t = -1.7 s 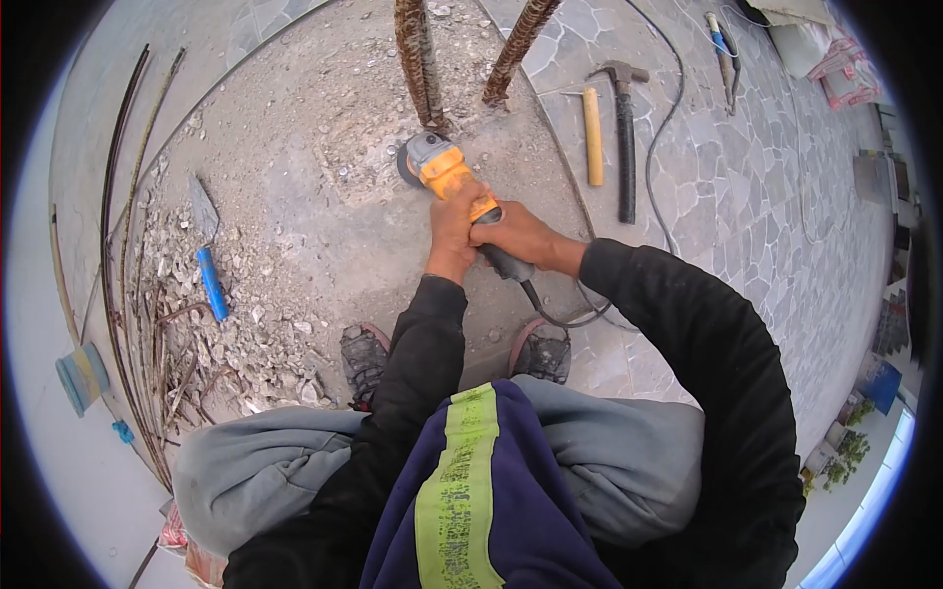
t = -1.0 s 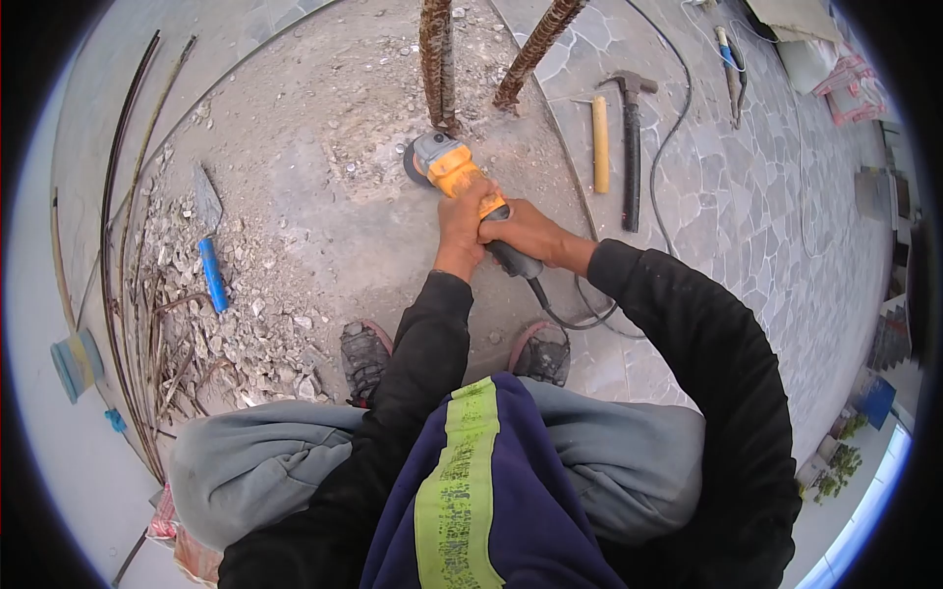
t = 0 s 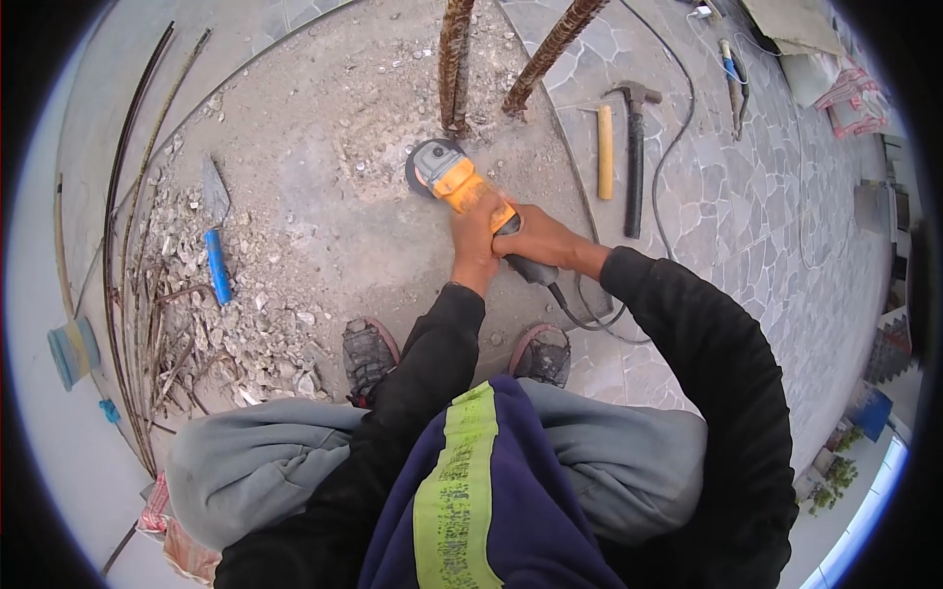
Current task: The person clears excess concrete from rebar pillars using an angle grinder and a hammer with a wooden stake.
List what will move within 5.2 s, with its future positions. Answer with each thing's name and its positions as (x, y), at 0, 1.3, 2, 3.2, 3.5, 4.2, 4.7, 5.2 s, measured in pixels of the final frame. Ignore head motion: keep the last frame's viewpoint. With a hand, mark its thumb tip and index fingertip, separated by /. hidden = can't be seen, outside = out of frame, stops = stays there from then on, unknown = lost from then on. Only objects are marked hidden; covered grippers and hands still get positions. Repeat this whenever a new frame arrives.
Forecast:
orange corded angle grinder: (470, 191) (390, 173) (399, 178) (394, 174) (393, 171) stops
left hand: (499, 194)/(498, 191) (408, 183)/(408, 184) (412, 188)/(415, 193) (410, 186)/(413, 185) (410, 184)/(412, 184) (408, 184)/(411, 184) (408, 178)/(411, 178) (408, 178)/(412, 176)
right hand: (492, 244)/(489, 230) (351, 201)/(360, 196) (363, 208)/(379, 201) (360, 204)/(372, 197) (360, 200)/(371, 192) (359, 201)/(371, 193) (357, 196)/(375, 182) (359, 195)/(375, 182)

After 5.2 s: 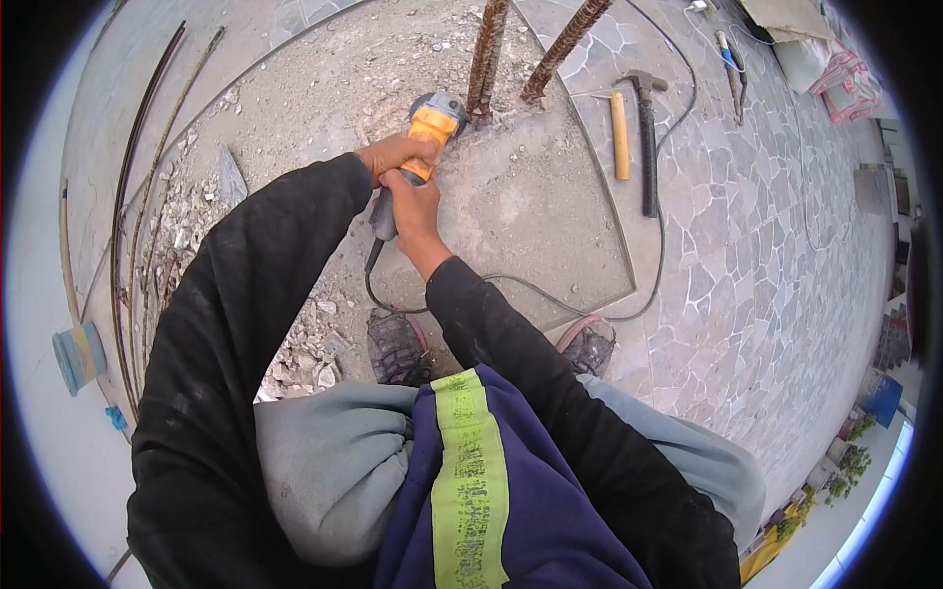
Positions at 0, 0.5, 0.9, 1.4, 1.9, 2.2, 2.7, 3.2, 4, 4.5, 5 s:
orange corded angle grinder: (423, 146) (422, 147) (422, 149) (422, 146) (424, 155) (425, 150) (426, 151) (435, 164) (463, 176) (467, 177) (473, 168)
left hand: (437, 158)/(438, 158) (437, 157)/(438, 158) (436, 159)/(438, 160) (439, 157)/(440, 157) (439, 166)/(440, 167) (439, 159)/(440, 162) (440, 160)/(442, 161) (451, 170)/(451, 173) (481, 165)/(488, 171) (487, 175)/(485, 179) (489, 166)/(486, 170)
right hand: (387, 175)/(401, 164) (387, 177)/(403, 165) (386, 180)/(404, 167) (388, 178)/(403, 166) (392, 186)/(405, 177) (393, 180)/(409, 169) (392, 181)/(406, 172) (407, 197)/(422, 183) (476, 233)/(477, 217) (468, 221)/(466, 204) (471, 209)/(468, 195)

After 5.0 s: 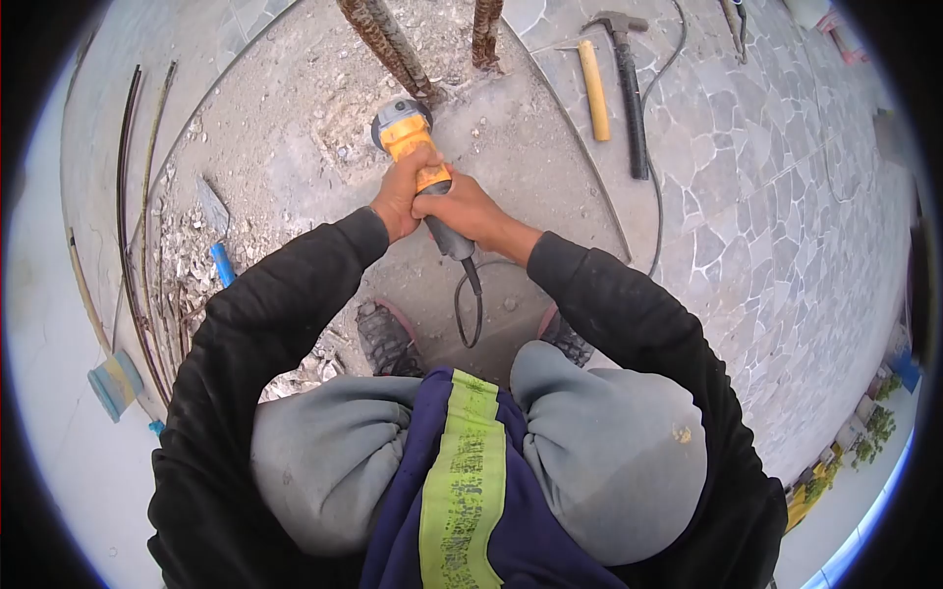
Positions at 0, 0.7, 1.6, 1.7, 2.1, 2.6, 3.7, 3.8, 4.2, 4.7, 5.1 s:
orange corded angle grinder: (420, 161) (413, 152) (416, 155) (414, 154) (423, 156) (411, 160) (482, 170) (491, 162) (499, 136) stops
left hand: (437, 154)/(439, 156) (431, 150)/(431, 151) (435, 153)/(439, 153) (435, 151)/(437, 152) (442, 154)/(443, 154) (433, 155)/(434, 156) (513, 180)/(513, 168) (520, 169)/(517, 157) (527, 142)/(517, 130) (526, 133)/(514, 122) (526, 133)/(513, 122)
right hand: (418, 209)/(422, 188) (410, 201)/(415, 185) (414, 206)/(419, 190) (413, 205)/(418, 189) (421, 208)/(424, 195) (423, 214)/(422, 201) (484, 235)/(492, 203) (491, 225)/(502, 191) (511, 193)/(525, 155) (511, 182)/(521, 143) (511, 183)/(520, 143)

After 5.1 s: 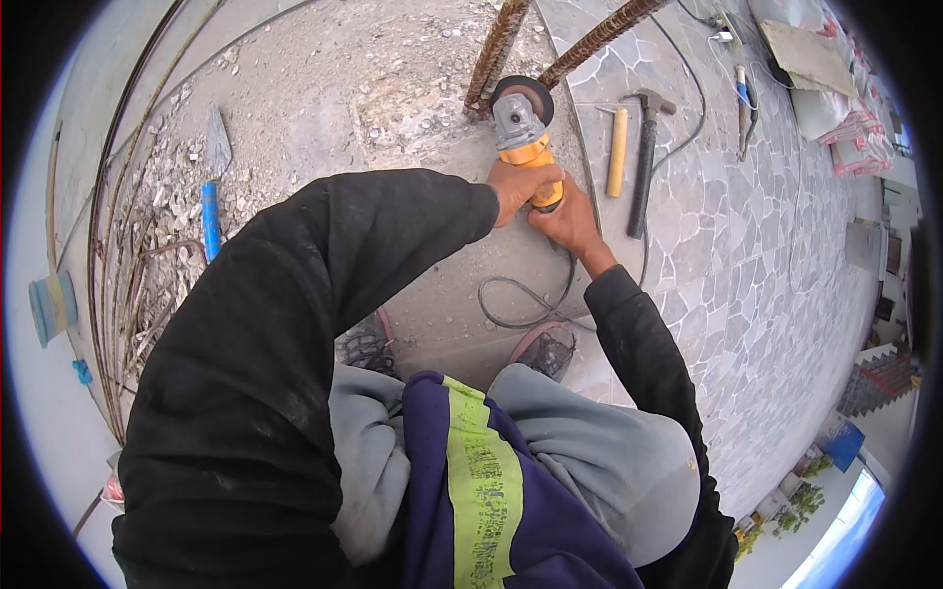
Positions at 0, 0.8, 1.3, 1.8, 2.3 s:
orange corded angle grinder: (533, 162) (531, 160) (544, 195) (652, 204) (641, 206)
left hand: (560, 172)/(546, 159) (559, 171)/(545, 160) (573, 207)/(560, 196) (596, 303)/(618, 217) (609, 279)/(609, 217)
right hand: (531, 211)/(547, 179) (529, 211)/(543, 178) (544, 249)/(557, 217) (629, 216)/(615, 214) (610, 239)/(619, 225)

